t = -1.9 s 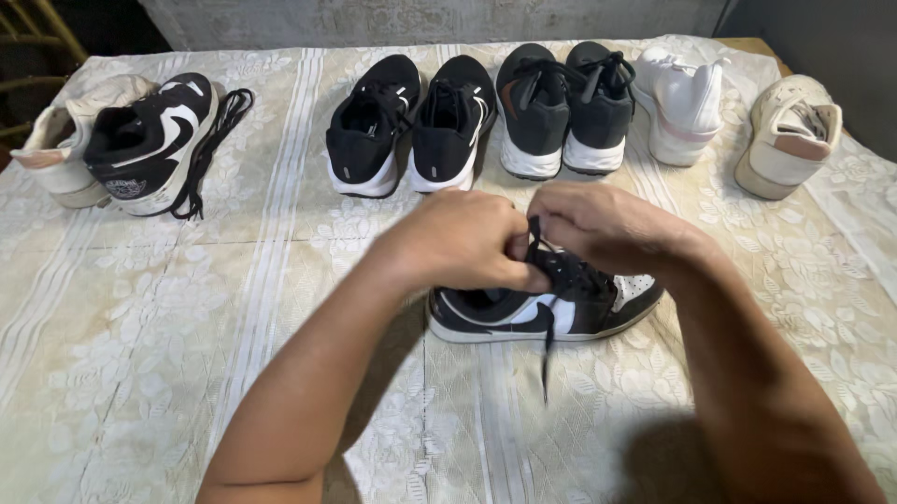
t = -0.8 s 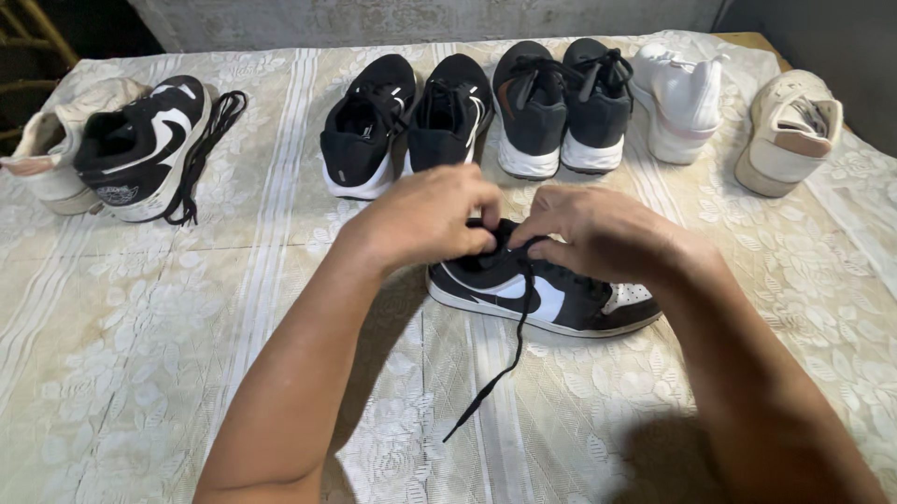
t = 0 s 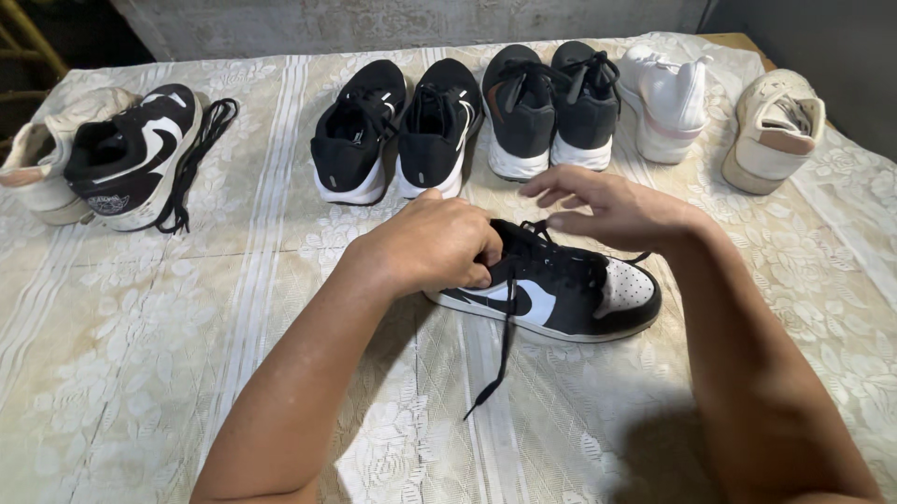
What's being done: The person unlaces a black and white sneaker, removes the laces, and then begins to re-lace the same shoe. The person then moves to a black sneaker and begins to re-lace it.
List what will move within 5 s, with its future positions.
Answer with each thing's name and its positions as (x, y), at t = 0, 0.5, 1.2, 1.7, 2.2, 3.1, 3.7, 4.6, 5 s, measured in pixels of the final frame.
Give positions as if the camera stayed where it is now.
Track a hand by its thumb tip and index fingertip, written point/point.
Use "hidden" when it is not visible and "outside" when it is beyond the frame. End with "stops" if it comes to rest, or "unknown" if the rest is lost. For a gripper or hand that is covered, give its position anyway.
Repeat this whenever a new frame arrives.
black shoelace: (526, 259) (529, 251) (534, 250) (546, 224) (553, 255) (535, 246) (516, 266) (528, 268) (527, 279)
left hand: (477, 285)/(481, 273) (478, 286)/(480, 277) (480, 289)/(483, 276) (482, 291)/(482, 283) (506, 243)/(530, 241) (500, 263)/(475, 255) (496, 344)/(455, 324) (501, 273)/(499, 257) (487, 282)/(493, 275)
right hand: (555, 224)/(533, 196) (547, 200)/(551, 190) (542, 216)/(525, 191) (589, 178)/(580, 183) (558, 259)/(549, 223) (532, 294)/(534, 240) (539, 291)/(529, 232) (553, 214)/(546, 198) (544, 245)/(519, 237)

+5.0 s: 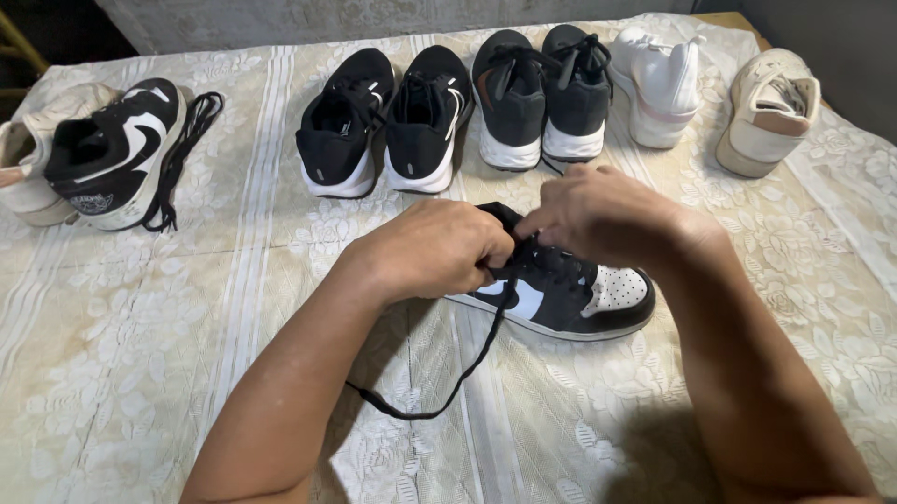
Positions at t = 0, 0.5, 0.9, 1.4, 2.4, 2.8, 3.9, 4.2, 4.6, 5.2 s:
black shoelace: (516, 273) (509, 275) (509, 274) (509, 276) (510, 261) (513, 248) (528, 241) (511, 267) (520, 262) (544, 240)
left hand: (476, 278)/(481, 270) (477, 279)/(481, 265) (479, 276)/(477, 265) (486, 275)/(485, 263) (470, 277)/(481, 268) (478, 273)/(481, 261) (475, 269)/(482, 265) (474, 273)/(482, 264) (474, 271)/(481, 267) (497, 226)/(508, 205)
right hand: (533, 238)/(507, 230) (539, 249)/(506, 246) (557, 256)/(544, 251) (530, 259)/(506, 250) (545, 229)/(532, 222) (552, 220)/(513, 217) (559, 175)/(550, 137) (523, 267)/(497, 254) (508, 246)/(506, 240) (547, 210)/(534, 203)

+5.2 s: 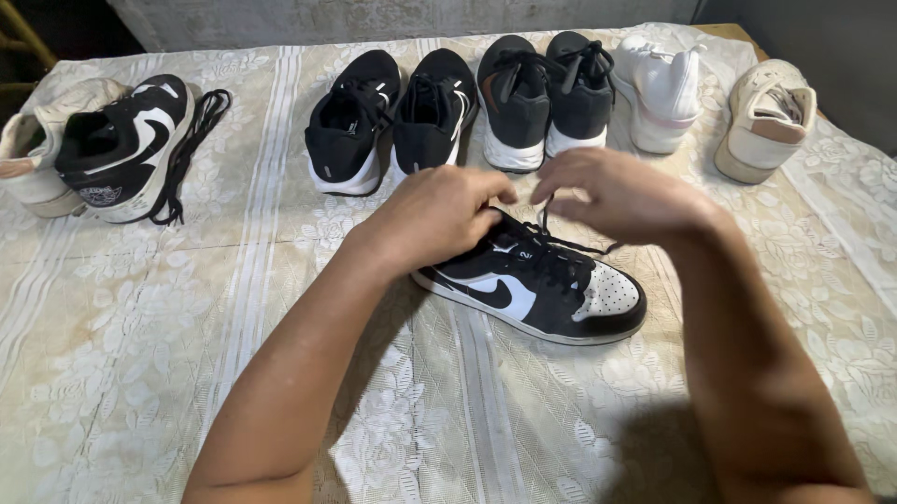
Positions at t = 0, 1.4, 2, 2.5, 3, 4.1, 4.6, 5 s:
black and white sneaker: (530, 279) (510, 274) (511, 272) (494, 278) (507, 270) (484, 271) (485, 259) (472, 276)
black shoelace: (548, 238) (527, 242) (516, 267) (526, 287) (513, 267) (510, 283) (494, 271) (508, 292)
left hand: (502, 222)/(514, 202) (482, 226)/(479, 218) (484, 223)/(479, 214) (484, 222)/(476, 219) (482, 218)/(483, 215) (467, 216)/(467, 210) (459, 211)/(455, 204) (463, 216)/(459, 211)
right hand: (551, 208)/(539, 201) (529, 227)/(536, 226) (548, 232)/(536, 224) (506, 229)/(528, 235) (519, 223)/(524, 225) (502, 240)/(522, 241) (533, 210)/(550, 209) (485, 227)/(507, 227)

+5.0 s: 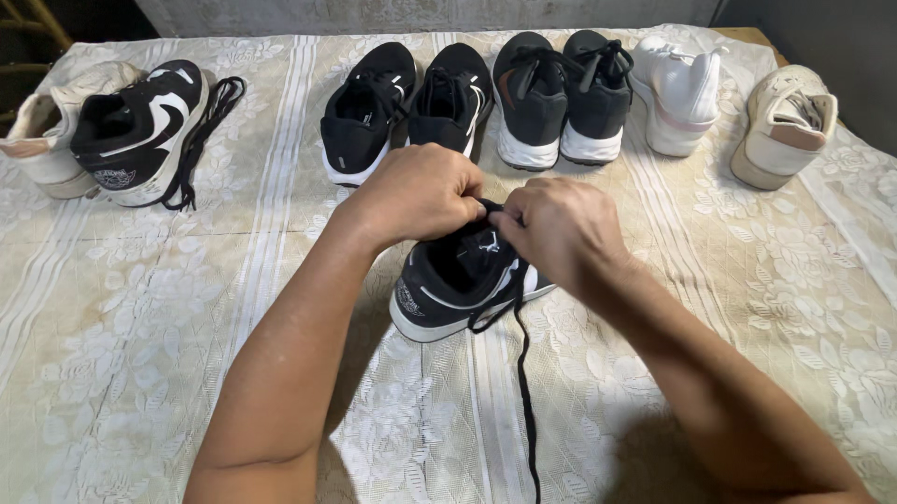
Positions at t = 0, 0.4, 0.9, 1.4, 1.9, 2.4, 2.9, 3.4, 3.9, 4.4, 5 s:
black and white sneaker: (484, 273) (492, 244) (505, 250) (501, 248) (498, 253) (506, 260) (509, 259) (510, 257) (512, 260) stops
black shoelace: (519, 290) (508, 281) (515, 288) (546, 175) (537, 276) (536, 272) (509, 253) (536, 213) (517, 256) (565, 199) (530, 210)
left hand: (476, 213)/(472, 207) (466, 194)/(464, 186) (481, 200)/(484, 188) (476, 200)/(479, 187) (483, 203)/(492, 193) (494, 242)/(487, 227) (478, 249)/(483, 236) (477, 255)/(483, 242) (482, 255)/(487, 241) (477, 258)/(482, 245) (496, 200)/(506, 188)
right hand: (497, 224)/(519, 225) (595, 291)/(581, 270) (530, 219)/(520, 211) (765, 49)/(781, 12) (510, 233)/(498, 223) (519, 220)/(519, 210) (541, 212)/(513, 199) (586, 142)/(579, 147) (516, 236)/(511, 231) (673, 121)/(668, 111) (529, 228)/(532, 213)

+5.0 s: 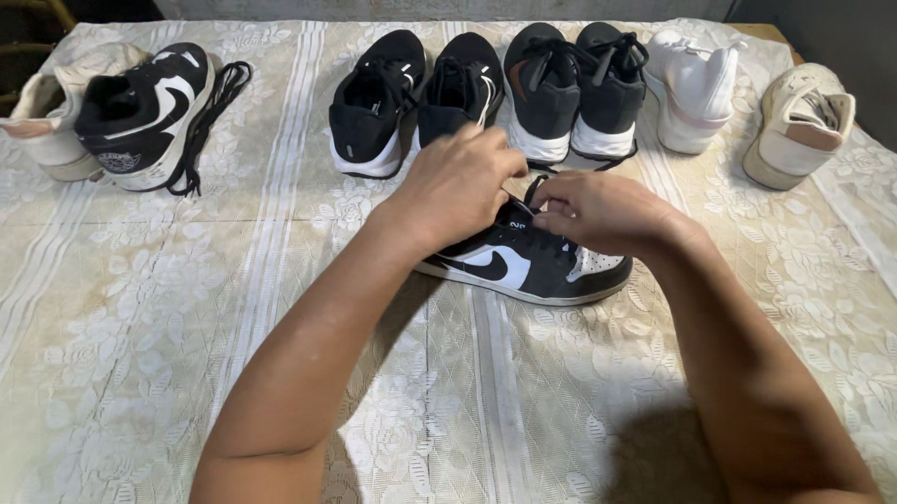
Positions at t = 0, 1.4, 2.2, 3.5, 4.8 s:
black and white sneaker: (521, 258) (496, 261) (492, 248) (505, 243) (506, 271)
black shoelace: (540, 203) (521, 198) (531, 209) (538, 225) (529, 267)
left hand: (506, 192)/(516, 179) (503, 198)/(500, 192) (498, 192)/(492, 188) (489, 193)/(487, 185) (487, 222)/(503, 202)
right hand: (538, 221)/(541, 206) (522, 218)/(531, 218) (570, 279)/(573, 273) (618, 265)/(583, 249) (536, 231)/(523, 224)

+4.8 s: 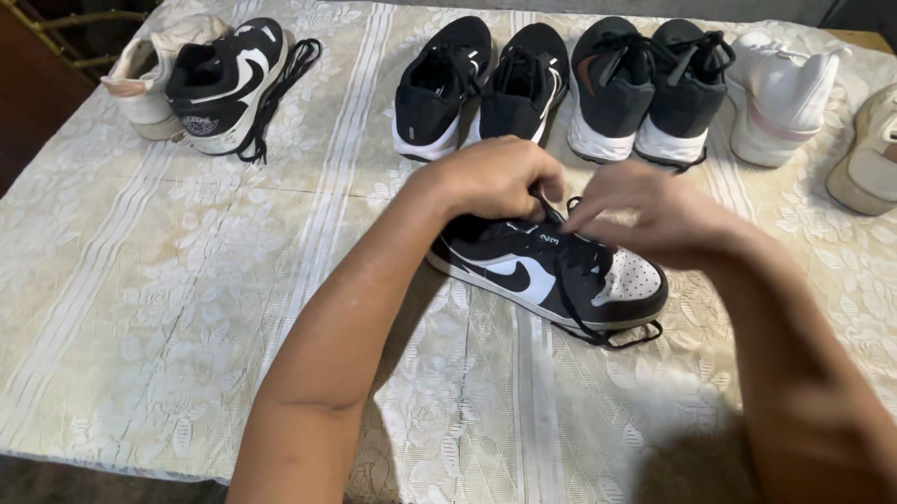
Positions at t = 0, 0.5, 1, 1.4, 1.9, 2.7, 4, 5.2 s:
black and white sneaker: (547, 269) (546, 263) (553, 265) (548, 261) (553, 264) (548, 252) (538, 249) (519, 259)
black shoelace: (575, 266) (601, 214) (592, 216) (579, 207) (601, 188) (591, 186) (579, 193) (558, 229)
left hand: (536, 216)/(555, 198) (530, 216)/(543, 207) (583, 214)/(576, 205) (591, 109)/(592, 123) (581, 228)/(558, 221) (556, 86)/(539, 90) (549, 186)/(551, 184) (522, 199)/(527, 196)
right hand: (586, 230)/(574, 222) (671, 117)/(668, 111) (627, 145)/(635, 133) (556, 230)/(589, 239) (627, 144)/(616, 142) (609, 183)/(608, 181) (585, 246)/(598, 242) (550, 230)/(563, 229)

